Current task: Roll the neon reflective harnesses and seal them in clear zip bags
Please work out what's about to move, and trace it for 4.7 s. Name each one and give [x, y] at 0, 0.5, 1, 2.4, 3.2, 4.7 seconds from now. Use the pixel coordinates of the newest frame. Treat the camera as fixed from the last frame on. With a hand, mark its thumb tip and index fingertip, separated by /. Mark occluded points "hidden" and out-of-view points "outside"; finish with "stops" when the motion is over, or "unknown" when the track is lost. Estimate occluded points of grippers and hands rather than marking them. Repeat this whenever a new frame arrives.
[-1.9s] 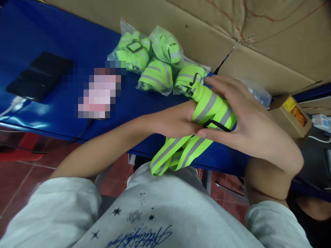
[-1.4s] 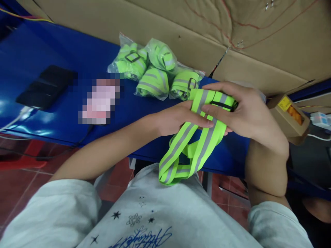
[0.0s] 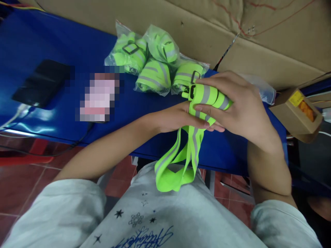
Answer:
neon reflective harness: [202, 114] [213, 108] [227, 92] [235, 81] [215, 90] [210, 111]
left hand: [215, 131]/[220, 128] [212, 149]/[224, 137] [223, 120]/[217, 106] [201, 117]/[201, 120] [220, 124]/[219, 115] [210, 142]/[216, 140]
right hand: [195, 108]/[193, 85] [218, 83]/[216, 87] [236, 74]/[239, 64] [243, 72]/[250, 46] [221, 75]/[220, 69] [209, 81]/[198, 93]

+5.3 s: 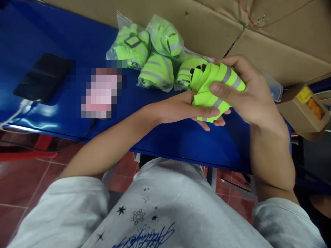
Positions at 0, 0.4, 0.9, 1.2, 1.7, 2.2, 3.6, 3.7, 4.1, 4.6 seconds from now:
neon reflective harness: [215, 90] [215, 86] [208, 89] [208, 97] [207, 99] [214, 114] hidden hidden [210, 102] [206, 101]
clear zip bag: [273, 88] [273, 88] [273, 88] [254, 83] [230, 87] [225, 77] [236, 62] [240, 66] [239, 83] [224, 65]
left hand: [227, 111]/[226, 114] [225, 104]/[211, 101] [216, 100]/[210, 84] [216, 105]/[212, 87] [216, 104]/[214, 91] [219, 121]/[207, 104] unknown
right hand: [206, 85]/[210, 73] [225, 66]/[212, 73] [230, 75]/[220, 74] [256, 98]/[266, 84] [228, 112]/[225, 101] [233, 103]/[225, 96] [216, 113]/[213, 109] [215, 114]/[215, 107] [210, 114]/[201, 102] [209, 118]/[199, 110]

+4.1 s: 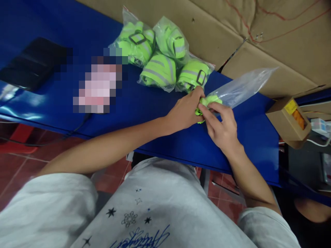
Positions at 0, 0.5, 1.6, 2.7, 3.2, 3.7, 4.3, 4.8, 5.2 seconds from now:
neon reflective harness: [209, 105] [206, 104] [208, 89] [211, 79] [204, 76] [202, 102] [200, 126] [200, 130] [202, 134]
clear zip bag: [239, 90] [228, 72] [214, 59] [211, 70] [208, 85] [207, 101] [206, 117] [208, 121] [209, 123]
left hand: [204, 117]/[205, 102] [207, 110]/[199, 101] [213, 96]/[206, 77] [219, 110]/[216, 98] [218, 94]/[221, 107] [224, 88]/[213, 76] [210, 84]/[211, 103] [212, 82]/[219, 99] [224, 114]/[222, 103]
right hand: [209, 117]/[201, 105] [208, 120]/[199, 112] [219, 105]/[215, 106] [227, 104]/[206, 104] [238, 110]/[232, 110] unknown

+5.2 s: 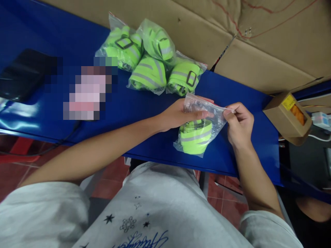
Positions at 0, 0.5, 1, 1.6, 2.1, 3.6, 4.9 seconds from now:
neon reflective harness: [195, 136] [196, 139] [195, 138] [196, 137] [197, 137] [195, 143] [207, 121]
clear zip bag: [199, 125] [199, 130] [197, 129] [197, 129] [197, 131] [193, 136] [211, 113]
left hand: [214, 115]/[214, 103] [212, 123]/[215, 109] [208, 109]/[210, 107] [206, 102]/[209, 104] [205, 102]/[206, 112] [207, 119]/[204, 118] [203, 121]/[205, 95]
right hand: [225, 108]/[224, 114] [219, 114]/[219, 116] [215, 114]/[217, 115] [213, 114]/[215, 114] [211, 115]/[213, 115] [205, 123]/[206, 121] [227, 103]/[226, 100]

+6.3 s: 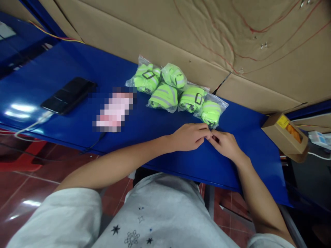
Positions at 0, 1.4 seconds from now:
left hand: [204, 137]/[207, 139] [227, 177]/[232, 171]
right hand: [208, 136]/[212, 141] [191, 132]/[191, 135]

